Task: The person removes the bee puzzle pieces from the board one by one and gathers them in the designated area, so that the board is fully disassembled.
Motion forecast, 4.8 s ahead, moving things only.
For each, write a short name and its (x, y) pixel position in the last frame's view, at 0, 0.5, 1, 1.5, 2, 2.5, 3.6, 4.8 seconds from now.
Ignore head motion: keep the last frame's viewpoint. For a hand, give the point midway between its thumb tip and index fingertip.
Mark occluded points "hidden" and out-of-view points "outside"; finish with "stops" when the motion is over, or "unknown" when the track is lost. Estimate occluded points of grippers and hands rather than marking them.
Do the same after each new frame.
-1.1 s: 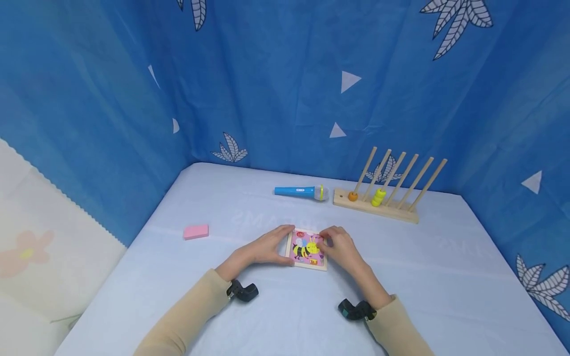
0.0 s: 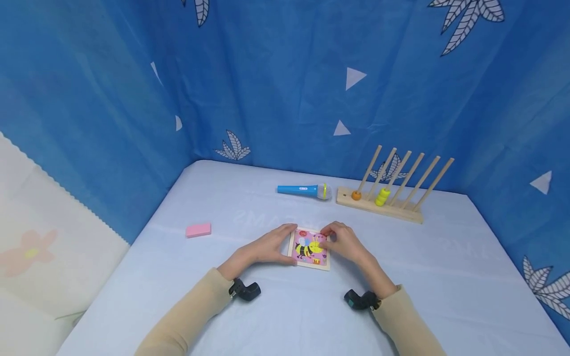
pink corner puzzle piece with antennae: (321, 237) (319, 237) (320, 237) (360, 233) (380, 238) stops
right hand: (320, 241) (319, 240) (318, 242) (359, 236) (380, 240) (373, 235) (320, 249) (320, 251)

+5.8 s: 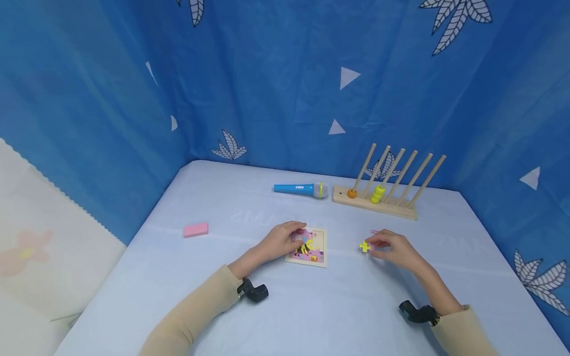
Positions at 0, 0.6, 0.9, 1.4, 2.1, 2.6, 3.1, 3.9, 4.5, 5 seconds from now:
yellow bee face puzzle piece: (364, 247) (375, 252) stops
pink corner puzzle piece with honey pot: (316, 257) (316, 257) (316, 257) (316, 257) (314, 258) (315, 258) (316, 257) (379, 271) stops
right hand: (369, 249) (379, 254) (351, 247) (319, 255) (318, 260) (318, 260) (320, 259) (382, 274) (369, 259) (315, 236)

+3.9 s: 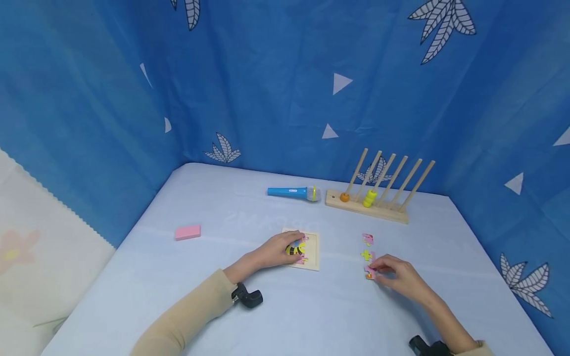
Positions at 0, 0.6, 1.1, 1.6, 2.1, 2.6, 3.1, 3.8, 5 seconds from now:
pink edge puzzle piece with wing tip: (305, 238) (305, 238) (299, 237) (298, 237) (299, 236) (329, 227) (347, 232) stops
left hand: (303, 248) (301, 245) (296, 241) stops
right hand: (373, 276) (361, 261) (307, 238) (304, 240) (305, 238) (337, 230) (356, 233) (356, 236) (302, 244)

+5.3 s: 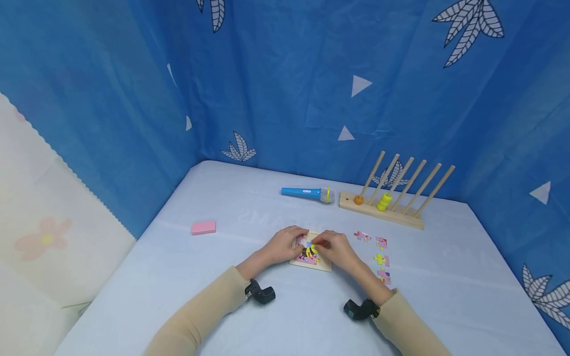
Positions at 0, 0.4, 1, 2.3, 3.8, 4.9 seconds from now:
striped bee body puzzle piece: (311, 248) (310, 249) (316, 243) (365, 249) stops
pink edge puzzle piece with bee legs: (311, 260) (311, 260) (311, 260) (311, 260) (311, 258) (366, 267)
right hand: (314, 246) (314, 247) (319, 240) (356, 241) (316, 261) (375, 272)

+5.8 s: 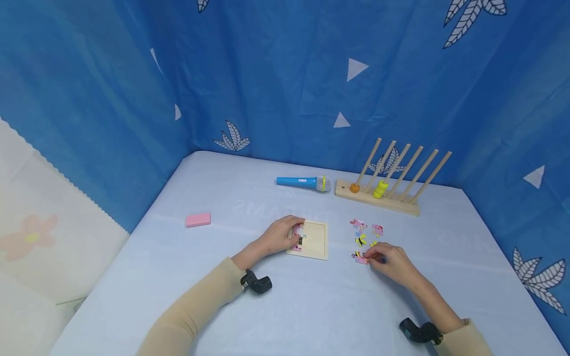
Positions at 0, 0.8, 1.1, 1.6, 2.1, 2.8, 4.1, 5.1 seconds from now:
pink corner puzzle piece with red flower: (299, 228) (299, 228) (299, 225) (298, 225) (298, 225) (298, 224) (339, 218) (343, 220)
right hand: (370, 262) (313, 228) (303, 228) (300, 229) (300, 229) (300, 229) (343, 219) (346, 223)

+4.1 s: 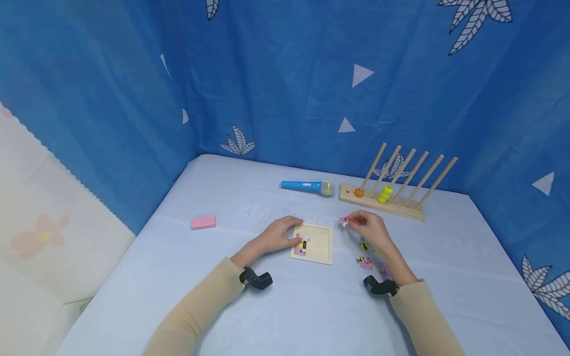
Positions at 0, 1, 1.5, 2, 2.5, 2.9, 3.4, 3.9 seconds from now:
pink edge puzzle piece with bee tail: (303, 240) (303, 240) (303, 240) (302, 241) (302, 241) (310, 236) (349, 240) (349, 241)
right hand: (348, 223) (351, 227) (316, 238) (307, 242) (307, 242) (315, 236) (355, 241) (354, 242)

